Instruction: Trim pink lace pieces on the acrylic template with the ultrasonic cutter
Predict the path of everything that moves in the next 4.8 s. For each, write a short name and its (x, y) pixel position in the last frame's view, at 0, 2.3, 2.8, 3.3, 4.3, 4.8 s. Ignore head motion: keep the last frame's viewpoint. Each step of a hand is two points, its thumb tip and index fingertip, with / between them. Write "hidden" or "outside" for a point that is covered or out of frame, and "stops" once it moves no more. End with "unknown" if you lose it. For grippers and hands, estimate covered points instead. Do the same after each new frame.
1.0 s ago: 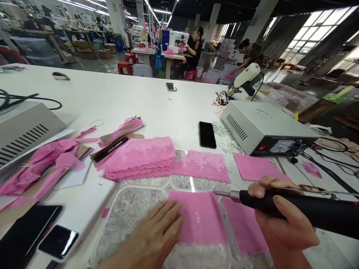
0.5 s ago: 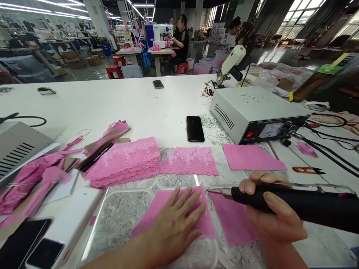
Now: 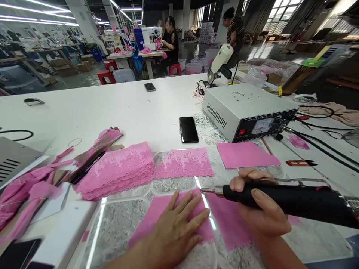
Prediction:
black ultrasonic cutter: (283, 200) (303, 214) (297, 216) (261, 212) (185, 203) (170, 220)
right hand: (252, 190)/(251, 178) (261, 199)/(260, 187) (263, 201)/(262, 189) (236, 203)/(234, 191) (170, 196)/(169, 191) (164, 213)/(165, 205)

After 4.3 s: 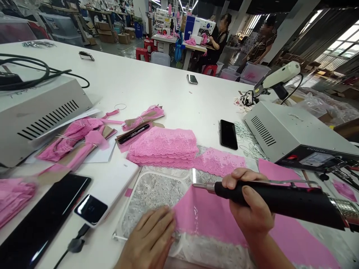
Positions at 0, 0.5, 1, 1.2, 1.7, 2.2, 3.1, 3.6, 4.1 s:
black ultrasonic cutter: (275, 198) (260, 208) (241, 227) (237, 226) (262, 217) (262, 217) (272, 206) (282, 204) (309, 210)
left hand: (166, 234)/(178, 225) (160, 246)/(175, 234) (159, 250)/(175, 238) (159, 251)/(175, 238) (155, 255)/(172, 241) (166, 248)/(177, 230) (167, 247)/(177, 230) (168, 245)/(175, 228) (165, 241)/(173, 228)
right hand: (245, 186)/(246, 181) (248, 199)/(247, 192) (219, 218)/(217, 207) (215, 218)/(215, 209) (243, 207)/(240, 197) (233, 207)/(232, 200) (244, 196)/(246, 189) (254, 191)/(255, 185) (273, 194)/(273, 187)

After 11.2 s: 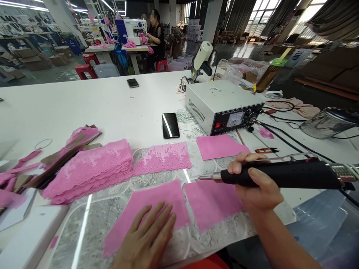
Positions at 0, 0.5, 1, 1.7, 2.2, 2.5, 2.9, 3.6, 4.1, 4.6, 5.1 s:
black ultrasonic cutter: (278, 175) (324, 167) (319, 167) (307, 165) (292, 170) (259, 176) (246, 175) (257, 190) (254, 190) (255, 189) (265, 208)
left hand: (164, 232)/(177, 217) (190, 213)/(197, 199) (190, 212)/(196, 199) (192, 213)/(197, 199) (194, 220)/(199, 203) (194, 223)/(198, 205) (194, 224)/(197, 206) (160, 217)/(184, 188) (162, 224)/(189, 192) (162, 226)/(191, 191) (163, 223)/(191, 193)
right hand: (249, 169)/(248, 162) (292, 162)/(292, 156) (287, 163)/(286, 157) (279, 161)/(277, 155) (277, 165)/(279, 162) (234, 172)/(233, 166) (223, 173)/(222, 169) (244, 190)/(239, 182) (237, 190)/(233, 182) (234, 190)/(232, 185) (253, 210)/(248, 206)

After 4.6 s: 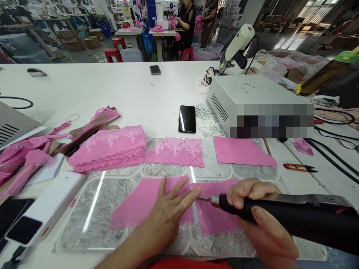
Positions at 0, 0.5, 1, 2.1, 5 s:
black ultrasonic cutter: (289, 213) (301, 240) (311, 243) outside outside
left hand: (164, 216)/(200, 191) (165, 213)/(200, 193) (164, 212)/(201, 192) (170, 202)/(200, 192) unknown
right hand: (257, 206)/(255, 199) (281, 237)/(274, 229) (280, 236)/(273, 229) (307, 195)/(310, 187) outside

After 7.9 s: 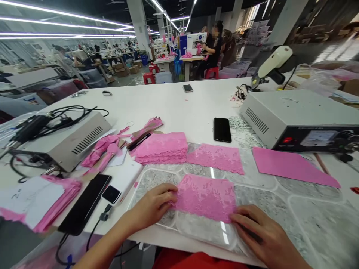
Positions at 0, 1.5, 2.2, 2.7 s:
left hand: (169, 200)/(175, 206) (172, 159)/(174, 163) (196, 158)/(190, 157) (209, 167)/(203, 156)
right hand: (239, 221)/(229, 218) (220, 159)/(218, 161) (230, 162)/(229, 168) (230, 160)/(235, 166)

